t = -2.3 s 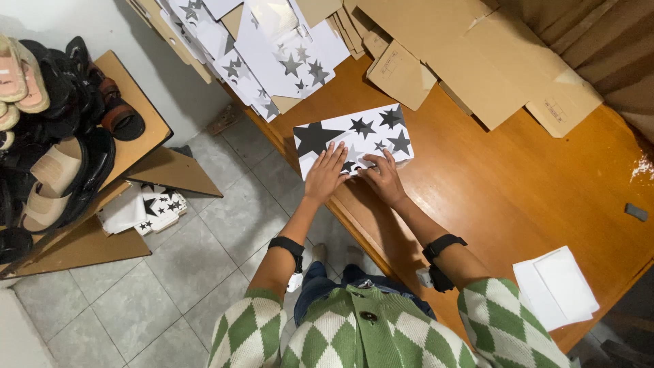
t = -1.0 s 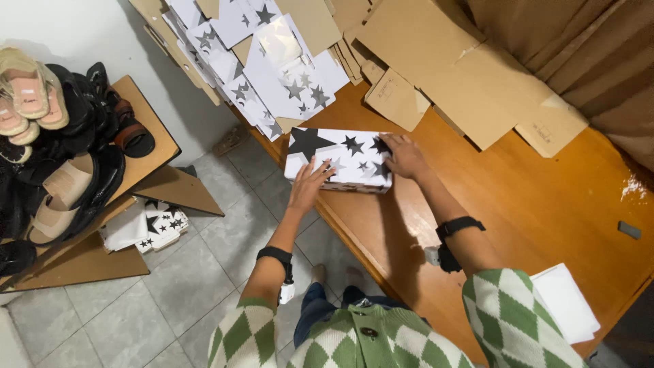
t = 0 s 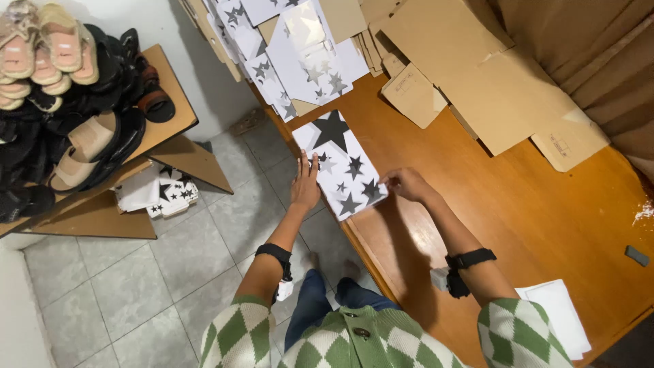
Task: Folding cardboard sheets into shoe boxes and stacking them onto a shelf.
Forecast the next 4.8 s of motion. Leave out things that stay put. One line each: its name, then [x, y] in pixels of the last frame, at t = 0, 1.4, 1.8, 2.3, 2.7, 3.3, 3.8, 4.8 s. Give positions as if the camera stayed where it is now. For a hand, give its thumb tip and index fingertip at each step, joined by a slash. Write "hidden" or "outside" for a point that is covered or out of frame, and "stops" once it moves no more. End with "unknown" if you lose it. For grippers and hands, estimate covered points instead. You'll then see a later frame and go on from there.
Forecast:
white shoe box with black stars: [339, 165] [9, 267] outside outside outside hidden hidden hidden
left hand: [314, 185]/[315, 154] [77, 311]/outside outside outside unknown
right hand: [392, 186]/[383, 179] [93, 286]/[42, 242] outside outside unknown

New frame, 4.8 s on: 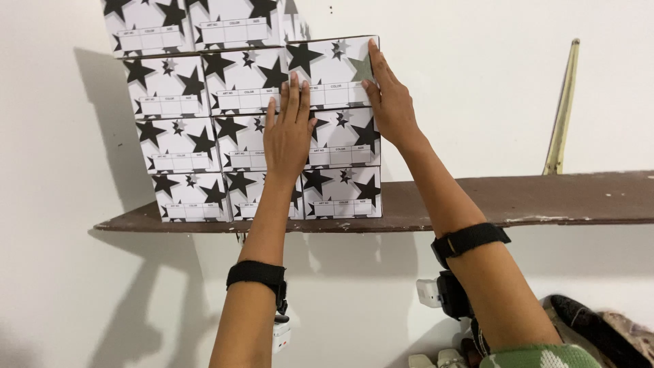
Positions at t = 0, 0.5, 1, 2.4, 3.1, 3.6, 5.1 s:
left hand: [318, 116]/[304, 81] [314, 135]/[300, 102] [404, 211]/[400, 199] outside outside outside outside
right hand: [364, 79]/[373, 41] [386, 130]/[378, 93] [520, 275]/[506, 254] outside outside outside outside

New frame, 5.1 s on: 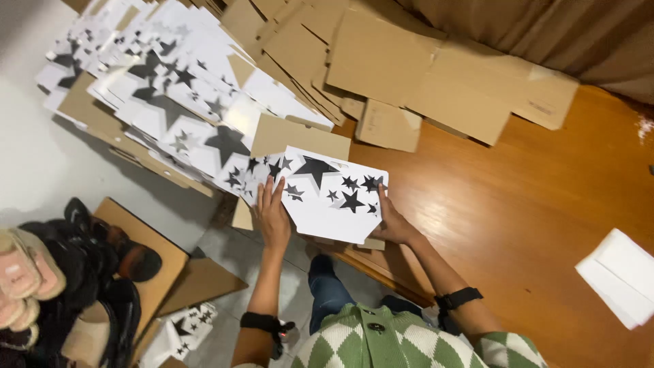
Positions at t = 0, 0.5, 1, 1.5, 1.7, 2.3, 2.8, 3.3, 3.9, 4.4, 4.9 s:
white shoe box with black stars: [322, 186] [437, 215] [448, 222] [450, 221] [448, 221] [431, 211] [416, 197] [417, 197] [412, 197] [412, 208] [417, 207]
left hand: [279, 200]/[284, 179] [388, 244]/[389, 218] [403, 257]/[400, 235] [397, 253]/[390, 228] [383, 238]/[379, 216] [387, 196]/[378, 181] [370, 196]/[360, 175] [359, 192]/[357, 178] [352, 199]/[352, 182] [360, 209]/[353, 195] [370, 226]/[358, 198]
right hand: [367, 236]/[383, 184] [502, 230]/[513, 187] [517, 253]/[526, 202] [560, 236]/[536, 207] [561, 218]/[559, 204] [507, 181]/[514, 166] [481, 155]/[483, 144] [490, 172]/[493, 152] [443, 218]/[447, 213] [435, 213]/[438, 204] [439, 221]/[438, 206]

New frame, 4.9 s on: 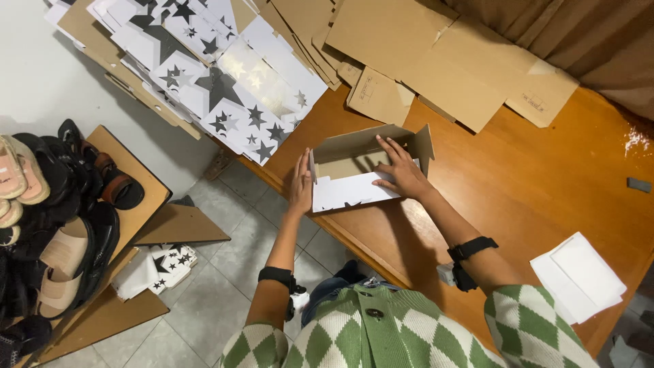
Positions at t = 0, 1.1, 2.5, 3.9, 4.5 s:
left hand: [306, 173]/[306, 149] [336, 169]/[322, 152] [363, 183]/[351, 175] [334, 181]/[332, 162] [339, 184]/[333, 160]
right hand: [373, 185]/[378, 172] [374, 188]/[380, 175] [393, 175]/[390, 153] [395, 174]/[394, 165] [381, 179]/[376, 165]

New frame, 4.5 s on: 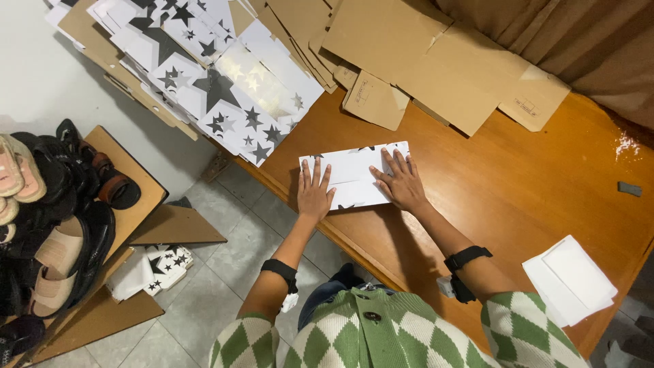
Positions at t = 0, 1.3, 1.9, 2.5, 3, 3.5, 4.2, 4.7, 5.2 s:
white shoe box with black stars: [356, 178] [361, 180] [348, 163] [336, 176] [309, 176] [348, 153] [355, 148] [356, 145] [345, 156]
left hand: [335, 188]/[329, 165] [312, 164]/[302, 160] [308, 180]/[291, 156] [305, 227]/[281, 191] [284, 229]/[252, 203] [315, 194]/[293, 167] [312, 186]/[311, 176] [315, 184]/[312, 175] [314, 182]/[269, 160]
right hand: [376, 183]/[371, 169] [407, 148]/[410, 143] [389, 170]/[403, 139] [382, 218]/[392, 167] [360, 209]/[360, 166] [393, 185]/[401, 150] [400, 174]/[402, 171] [407, 81]/[420, 68] [382, 136]/[385, 124]

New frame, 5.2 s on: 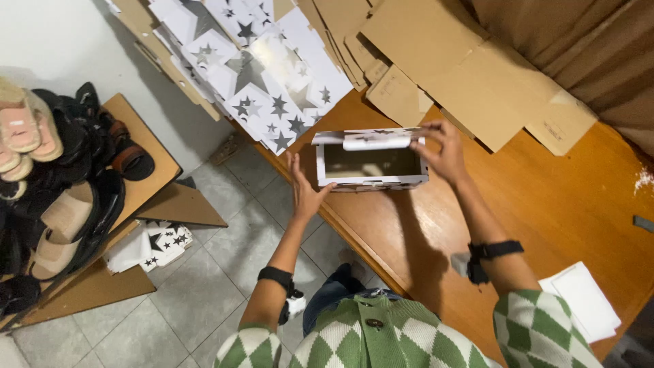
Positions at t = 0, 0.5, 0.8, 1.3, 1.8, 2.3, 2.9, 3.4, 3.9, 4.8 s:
white shoe box with black stars: [371, 160] [368, 161] [367, 162] [368, 162] [366, 160] [364, 157] [366, 156] [366, 157] [364, 163] [370, 180]
left hand: [334, 182]/[294, 152] [355, 194]/[345, 163] [352, 189]/[340, 166] [347, 192]/[341, 167] [346, 198]/[348, 167] [351, 193]/[359, 163] [355, 192]/[361, 163] [355, 192]/[362, 164] [368, 190]/[362, 168] [360, 200]/[358, 178]
right hand: [412, 147]/[416, 136] [391, 186]/[399, 171] [389, 186]/[398, 173] [389, 187]/[397, 176] [387, 196]/[385, 177] [381, 186]/[373, 172] [373, 191]/[370, 185] [370, 187]/[374, 186] [377, 186]/[378, 164] [402, 186]/[416, 156]

